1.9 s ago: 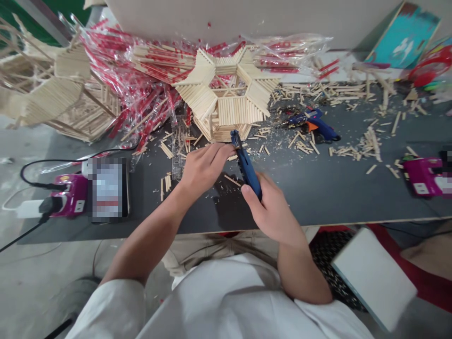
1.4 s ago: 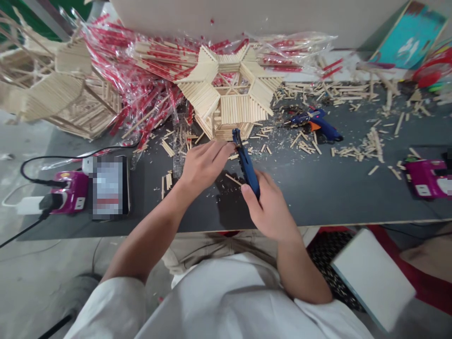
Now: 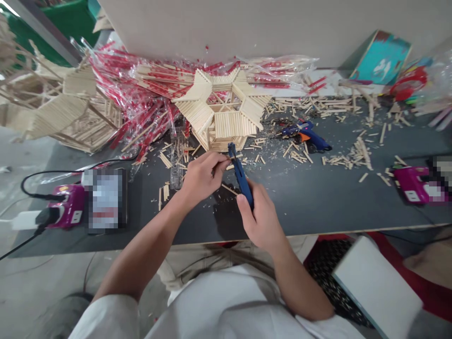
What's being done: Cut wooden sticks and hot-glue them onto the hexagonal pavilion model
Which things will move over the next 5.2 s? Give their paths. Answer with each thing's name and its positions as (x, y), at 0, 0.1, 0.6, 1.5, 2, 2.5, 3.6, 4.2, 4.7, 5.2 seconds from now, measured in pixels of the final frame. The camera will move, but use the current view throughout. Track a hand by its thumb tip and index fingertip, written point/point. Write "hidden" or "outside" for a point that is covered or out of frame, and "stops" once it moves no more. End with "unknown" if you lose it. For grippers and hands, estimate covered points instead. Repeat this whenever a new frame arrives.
blue cutting pliers: (240, 175) (240, 175) (237, 176) (237, 176) (238, 176) (237, 175) (237, 175) (252, 166) (251, 173) (279, 175)
short wooden stick: (230, 167) (229, 167) hidden hidden hidden hidden hidden (209, 142) (230, 154) (231, 157)
left hand: (225, 161)/(228, 164) (225, 161)/(227, 165) (226, 161)/(221, 166) (227, 160)/(222, 172) (228, 159)/(223, 173) (227, 158)/(223, 172) (226, 158)/(223, 171) (218, 153)/(220, 170) (229, 159)/(229, 160) (232, 160)/(232, 157)
right hand: (240, 195)/(241, 179) (239, 195)/(239, 181) (238, 194)/(240, 196) (239, 193)/(240, 200) (238, 193)/(241, 200) (239, 191)/(242, 199) (235, 190)/(241, 198) (247, 184)/(250, 195) (248, 190)/(249, 199) (275, 190)/(280, 181)

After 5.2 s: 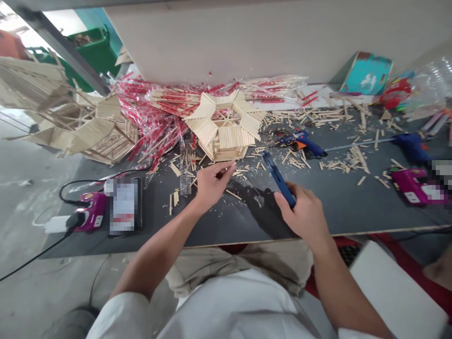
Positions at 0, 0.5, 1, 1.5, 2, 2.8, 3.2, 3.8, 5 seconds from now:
blue cutting pliers: (278, 180) (267, 196) (266, 201) stops
right hand: (276, 193)/(280, 185) (271, 206)/(281, 185) (250, 182)/(248, 177) (237, 168)/(240, 177) (237, 168)/(241, 177) (237, 172)/(238, 175) (237, 171)/(240, 176) (237, 171)/(243, 178) (290, 146)/(305, 138)

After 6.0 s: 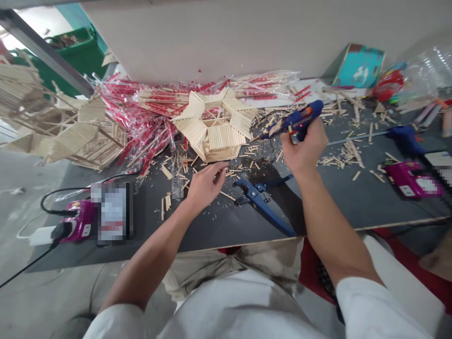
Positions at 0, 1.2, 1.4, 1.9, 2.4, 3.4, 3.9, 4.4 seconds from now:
blue glue gun with orange trigger: (297, 120) (290, 120) (290, 121) (290, 121) (290, 121) (292, 115) (299, 123) (293, 149)
right hand: (283, 136)/(296, 120) (282, 135)/(292, 115) (282, 136)/(292, 114) (284, 135)/(291, 116) (286, 135)/(294, 113) (290, 132)/(297, 112) (291, 136)/(302, 132) unknown

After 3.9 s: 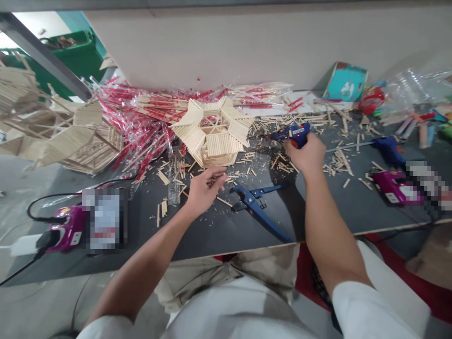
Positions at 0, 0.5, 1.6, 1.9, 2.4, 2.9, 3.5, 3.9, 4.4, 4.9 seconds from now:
blue glue gun with orange trigger: (294, 133) (289, 158) stops
left hand: (227, 176)/(226, 171) (228, 176)/(225, 176) (237, 188)/(236, 190) (237, 190)/(236, 194) stops

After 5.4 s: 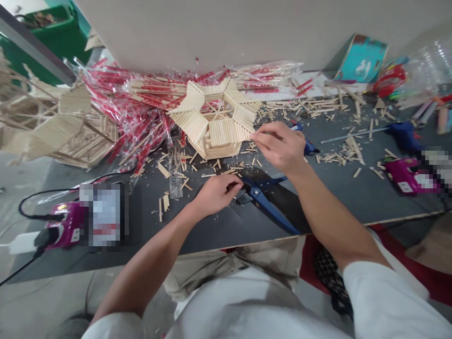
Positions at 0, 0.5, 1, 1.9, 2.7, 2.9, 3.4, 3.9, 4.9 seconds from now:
left hand: (239, 185)/(243, 188) (239, 185)/(243, 188) (239, 185)/(243, 188) (221, 164)/(221, 164) (228, 174)/(227, 172) (228, 173)/(225, 172) (226, 169)/(224, 169) (228, 169)/(228, 163) (230, 165)/(226, 166)
right hand: (257, 138)/(250, 138) (256, 142)/(250, 140) (258, 140)/(250, 141) (279, 123)/(274, 125) (244, 153)/(237, 153) (242, 157)/(237, 157) (236, 165)/(232, 163) (231, 171)/(231, 171) (234, 167)/(236, 168)

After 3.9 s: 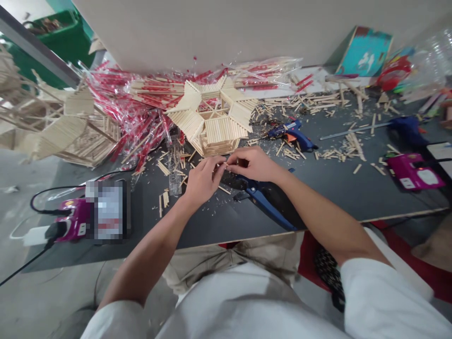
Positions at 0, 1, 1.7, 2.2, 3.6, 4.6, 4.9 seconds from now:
left hand: (224, 166)/(225, 161) (225, 162)/(223, 163) (189, 144)/(187, 147) (187, 131)/(183, 148) (194, 158)/(187, 152) (195, 144)/(182, 157) (198, 141)/(188, 155)
right hand: (227, 168)/(228, 168) (229, 164)/(232, 165) (252, 122)/(250, 132) (248, 123)/(250, 130) (249, 156)/(252, 144) (252, 130)/(250, 131) (251, 129)/(249, 125)

